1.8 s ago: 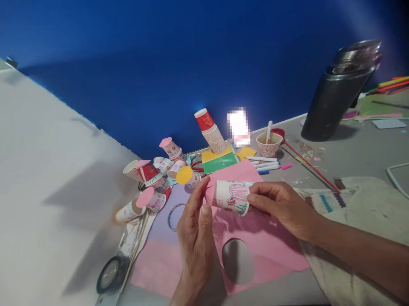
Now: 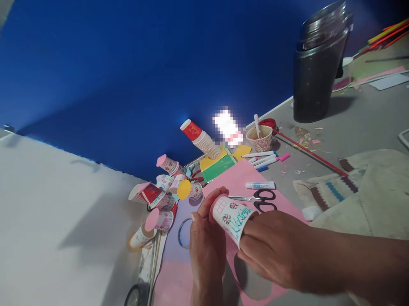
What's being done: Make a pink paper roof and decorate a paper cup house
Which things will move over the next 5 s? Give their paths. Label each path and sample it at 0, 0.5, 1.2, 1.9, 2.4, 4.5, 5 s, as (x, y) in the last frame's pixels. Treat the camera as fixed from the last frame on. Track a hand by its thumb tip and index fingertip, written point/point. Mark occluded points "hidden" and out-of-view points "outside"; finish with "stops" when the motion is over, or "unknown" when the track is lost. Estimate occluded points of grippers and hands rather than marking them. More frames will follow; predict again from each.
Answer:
decorated paper cup house with pink roof: (229, 216) (231, 217) (232, 217) (225, 206) (228, 215) (150, 156) (152, 156)
left hand: (192, 208)/(218, 192) (204, 204)/(221, 193) (207, 204)/(222, 194) (195, 226)/(199, 199) (224, 237)/(218, 192) (146, 151)/(145, 152) unknown
right hand: (243, 247)/(255, 257) (242, 241)/(251, 255) (243, 241)/(255, 257) (238, 201)/(245, 209) (243, 203)/(243, 210) (239, 219)/(256, 222) unknown

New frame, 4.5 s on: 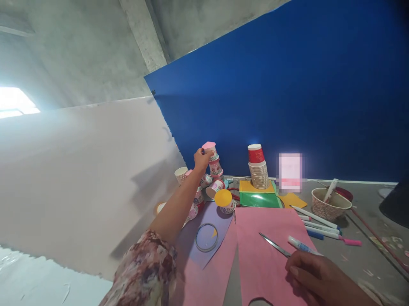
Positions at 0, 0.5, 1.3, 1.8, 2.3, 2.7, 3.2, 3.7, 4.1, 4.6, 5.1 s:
decorated paper cup house with pink roof: (210, 150) (210, 152) (210, 153) (214, 149) (212, 158) (230, 163) (232, 171) (200, 161) (202, 157) (285, 206) (294, 217)
decorated paper cup house with pink roof: (213, 159) (213, 159) (215, 165) (226, 163) (224, 176) (241, 178) (251, 193) (212, 178) stops

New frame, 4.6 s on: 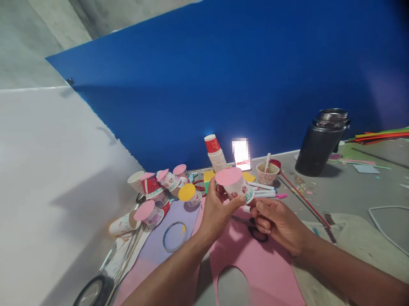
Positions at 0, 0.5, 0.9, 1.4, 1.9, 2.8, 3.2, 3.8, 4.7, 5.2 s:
decorated paper cup house with pink roof: (235, 184) (241, 192) (242, 190) (244, 190) (241, 196) (242, 202) (241, 201) (241, 200) (158, 156) (157, 165)
left hand: (248, 196)/(228, 171) (247, 201)/(218, 165) (241, 196)/(230, 164) (240, 197)/(232, 167) (241, 203)/(237, 170) (238, 204)/(245, 177) (229, 186)/(236, 180) (227, 200)/(233, 173) (160, 153)/(150, 148) (159, 164)/(144, 156)
right hand: (256, 203)/(251, 212) (259, 201)/(259, 212) (260, 200)/(259, 211) (261, 201)/(260, 209) (258, 203)/(258, 213) (256, 205)/(260, 217) (257, 206)/(262, 218) (258, 206)/(262, 220) (256, 204)/(250, 212) (253, 206)/(249, 218)

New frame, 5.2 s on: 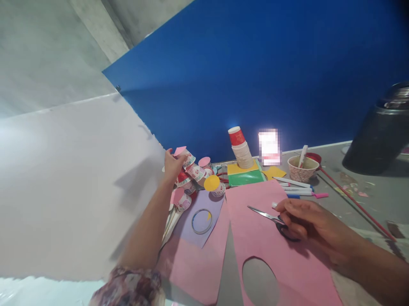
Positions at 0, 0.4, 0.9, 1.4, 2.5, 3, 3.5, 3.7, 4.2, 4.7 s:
plain white paper cup: (168, 168) (168, 168) (168, 168) (168, 168) (168, 168) (168, 168) (170, 167) (169, 167) (167, 164) (235, 188)
right hand: (283, 201)/(277, 213) (281, 203)/(280, 219) (281, 205)/(278, 215) (281, 205)/(278, 216) (277, 226)/(293, 239) (275, 235)/(289, 248) (274, 231)/(287, 244) (273, 233)/(285, 244) (274, 233)/(286, 245) (273, 233)/(265, 208)

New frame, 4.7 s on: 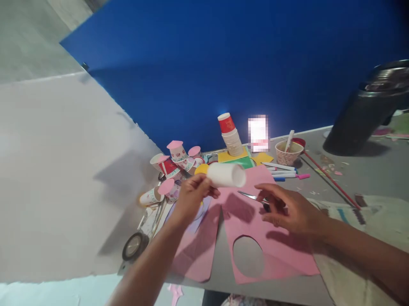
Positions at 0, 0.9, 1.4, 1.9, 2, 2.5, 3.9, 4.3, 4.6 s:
plain white paper cup: (226, 175) (240, 191) (238, 191) (239, 194) (239, 196) (239, 197) (231, 193) stops
left hand: (208, 174)/(208, 182) (240, 184)/(243, 187) (233, 181)/(242, 183) (232, 182)/(246, 190) (233, 184)/(248, 192) (231, 183)/(249, 192) (226, 179)/(241, 182) stops
right hand: (261, 214)/(254, 193) (257, 202)/(256, 192) (259, 176)/(260, 185) (254, 162)/(255, 173) (248, 166)/(252, 177) (261, 149)/(257, 165) (254, 168)/(274, 182) (276, 136)/(286, 156) (275, 192)/(284, 189)

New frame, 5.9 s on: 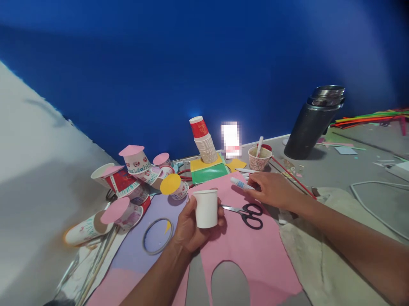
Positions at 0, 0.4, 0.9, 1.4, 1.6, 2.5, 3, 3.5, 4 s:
plain white paper cup: (206, 209) (203, 207) (204, 211) (207, 213) (206, 215) (228, 231) (225, 201) stops
white and blue glue tube: (241, 184) (236, 195) stops
left hand: (196, 194)/(215, 192) (196, 191)/(216, 191) (195, 191)/(215, 191) (199, 191)/(218, 193) (199, 193)/(219, 193) (225, 218)/(231, 210) (233, 224)/(216, 186) (233, 217)/(217, 189) (234, 219)/(216, 190)
right hand: (240, 188)/(255, 191) (249, 182)/(254, 187) (260, 166)/(267, 176) (269, 153)/(272, 163) (265, 157)/(271, 167) (234, 206)/(230, 210) (244, 194)/(240, 202) (263, 133)/(268, 132) (256, 144)/(261, 151)

